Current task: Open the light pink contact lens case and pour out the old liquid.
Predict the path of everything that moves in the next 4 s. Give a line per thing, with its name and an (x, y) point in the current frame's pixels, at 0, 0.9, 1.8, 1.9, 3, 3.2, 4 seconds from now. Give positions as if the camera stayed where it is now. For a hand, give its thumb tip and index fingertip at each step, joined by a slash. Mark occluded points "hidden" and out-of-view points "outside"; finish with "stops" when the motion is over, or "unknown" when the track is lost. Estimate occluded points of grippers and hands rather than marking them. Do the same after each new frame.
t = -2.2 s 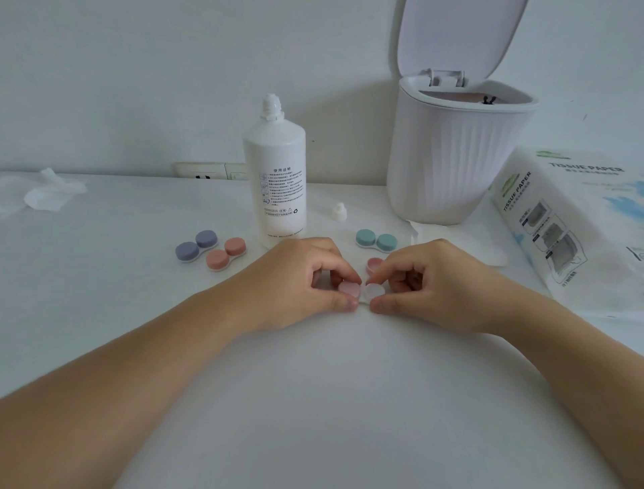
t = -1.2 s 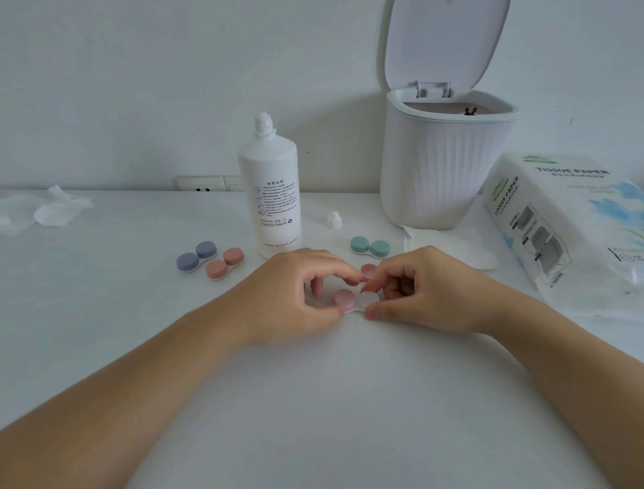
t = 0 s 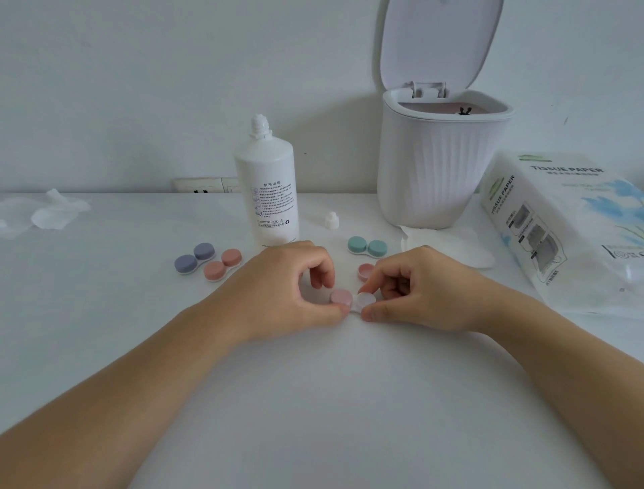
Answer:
white contact lens case base: (354, 303) (354, 303) (353, 303) (353, 303) (354, 304) (355, 304) (360, 291)
light pink lens case cap: (341, 296) (341, 296) (341, 259) (337, 261) (328, 272) stops
left hand: (349, 303)/(329, 286) (347, 304)/(347, 300) (342, 265)/(353, 254) (340, 270)/(340, 262) (338, 266)/(322, 256) (338, 276)/(338, 265) (353, 305)/(351, 286)
right hand: (359, 312)/(365, 302) (361, 313)/(368, 301) (360, 313)/(366, 303) (360, 314)/(367, 304) (363, 315)/(369, 305) (364, 311)/(368, 302) (370, 304)/(370, 291)

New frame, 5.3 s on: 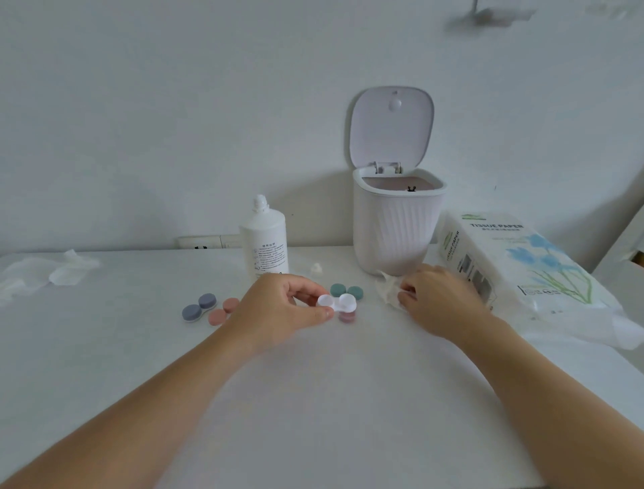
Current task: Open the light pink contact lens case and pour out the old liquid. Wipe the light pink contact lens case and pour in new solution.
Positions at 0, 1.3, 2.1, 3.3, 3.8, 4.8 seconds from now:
white contact lens case base: (337, 303) (381, 165) (382, 157) (380, 162) (382, 164) (376, 212)
white tissue sheet: (392, 289) (399, 290) (399, 289) (401, 288) (401, 289) (397, 252)
left hand: (332, 308)/(332, 300) (376, 158)/(384, 157) (378, 145)/(394, 146) (380, 149)/(384, 155) (380, 153)/(373, 158) (375, 222)/(369, 209)
right hand: (403, 288)/(414, 302) (407, 285)/(411, 295) (407, 286)/(413, 296) (406, 288)/(414, 297) (406, 287)/(411, 297) (402, 256)/(398, 259)

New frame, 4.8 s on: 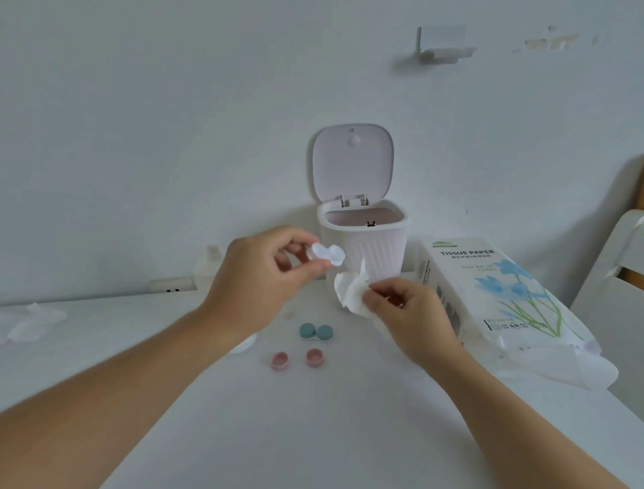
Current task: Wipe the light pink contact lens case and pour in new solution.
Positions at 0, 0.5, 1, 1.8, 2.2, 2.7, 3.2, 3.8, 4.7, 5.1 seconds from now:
white contact lens case base: (326, 254) (320, 346) (300, 340) (298, 350) (303, 354) (294, 354) (292, 342) (295, 346) (296, 329) (302, 335)
white tissue sheet: (354, 292) (332, 310) (313, 336) (314, 348) (313, 330) (308, 343) (307, 342) (309, 346) (319, 318) (318, 322)
left hand: (327, 264)/(318, 252) (311, 363)/(309, 334) (309, 354)/(307, 329) (312, 360)/(304, 343) (320, 368)/(297, 355) (317, 368)/(295, 350) (299, 352)/(298, 340) (303, 358)/(300, 342) (297, 340)/(285, 320) (301, 349)/(294, 335)
right hand: (366, 293)/(362, 297) (336, 311)/(328, 316) (318, 336)/(307, 330) (317, 345)/(314, 365) (318, 334)/(315, 357) (313, 344)/(314, 368) (310, 341)/(311, 366) (309, 345)/(313, 374) (324, 323)/(314, 341) (329, 318)/(310, 322)

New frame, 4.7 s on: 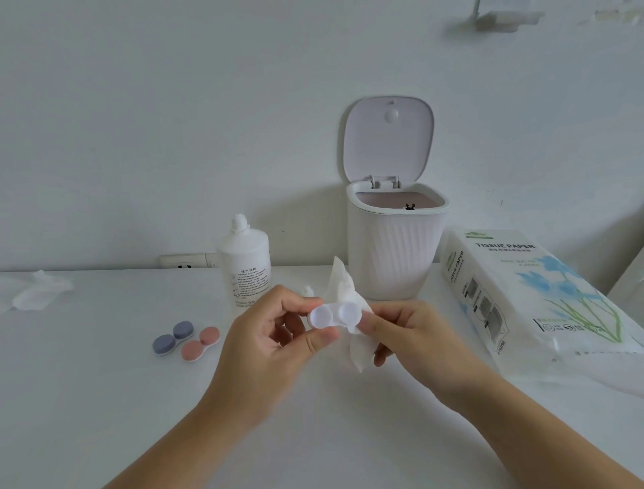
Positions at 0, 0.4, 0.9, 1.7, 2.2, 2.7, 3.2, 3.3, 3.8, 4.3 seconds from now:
white contact lens case base: (335, 316) (335, 322) (330, 329) (330, 340) (328, 342) (330, 338) (330, 327) (329, 326) (329, 334) (325, 342)
white tissue sheet: (350, 305) (352, 309) (345, 334) (349, 358) (344, 365) (349, 342) (346, 337) (345, 335) (364, 294) (340, 322)
left hand: (338, 329)/(320, 306) (334, 338)/(326, 322) (343, 345)/(331, 324) (344, 358)/(337, 331) (335, 354)/(342, 327) (348, 355)/(330, 331) (340, 346)/(331, 324) (339, 343)/(329, 321) (324, 333)/(344, 306) (345, 346)/(341, 328)
right hand: (357, 311)/(343, 329) (365, 306)/(342, 309) (347, 328)/(357, 325) (348, 345)/(346, 366) (337, 360)/(343, 377) (345, 330)/(343, 355) (348, 317)/(336, 341) (350, 314)/(336, 329) (376, 288)/(359, 291) (349, 313)/(331, 320)

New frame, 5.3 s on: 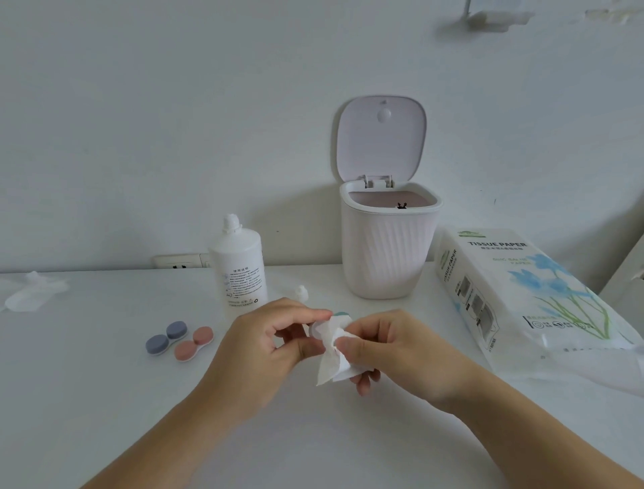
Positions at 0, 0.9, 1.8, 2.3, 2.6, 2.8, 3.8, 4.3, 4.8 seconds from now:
white contact lens case base: (319, 331) (321, 338) (320, 338) (318, 339) (311, 314) (317, 319) (335, 325) (340, 322) (341, 321)
white tissue sheet: (335, 351) (341, 348) (340, 355) (338, 332) (362, 300) (383, 306) hidden hidden hidden
white lens solution bottle: (240, 275) (240, 275) (240, 275) (240, 275) (240, 275) (240, 275) (240, 275) (240, 275) (253, 280)
left hand: (327, 344)/(334, 316) (340, 349)/(326, 325) (340, 354)/(326, 326) (344, 356)/(315, 335) (315, 323)/(303, 314) (315, 324)/(312, 315) (323, 327)/(314, 312) (224, 263)/(202, 235) (266, 298)/(240, 239)
right hand: (337, 337)/(338, 365) (340, 334)/(340, 357) (340, 337)/(343, 362) (339, 318)/(342, 350) (374, 291)/(376, 310) (388, 293)/(398, 297) (340, 332)/(335, 330) (347, 327)/(344, 317) (346, 322)/(343, 317)

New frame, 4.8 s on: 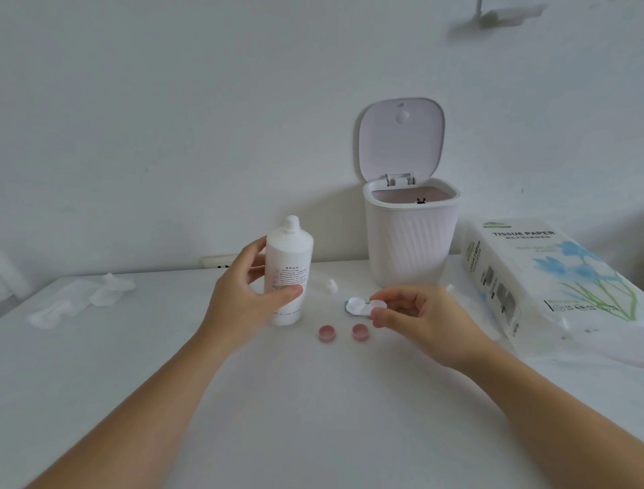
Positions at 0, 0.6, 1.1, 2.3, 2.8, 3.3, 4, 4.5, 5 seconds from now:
white contact lens case base: (366, 308) (367, 300) (364, 310) (360, 319) stops
white lens solution bottle: (288, 273) (292, 279) (294, 286) stops
left hand: (299, 289)/(275, 238) (296, 312)/(290, 255) (292, 310)/(296, 262) (289, 296)/(298, 261) (285, 297)/(299, 261) (286, 297)/(302, 266) (283, 297)/(301, 265) (281, 293)/(301, 264) (282, 292)/(301, 264)
right hand: (372, 308)/(368, 304) (375, 306)/(370, 296) (370, 319)/(367, 303) (366, 327)/(359, 313) (366, 327)/(359, 315) (367, 329)/(362, 319) stops

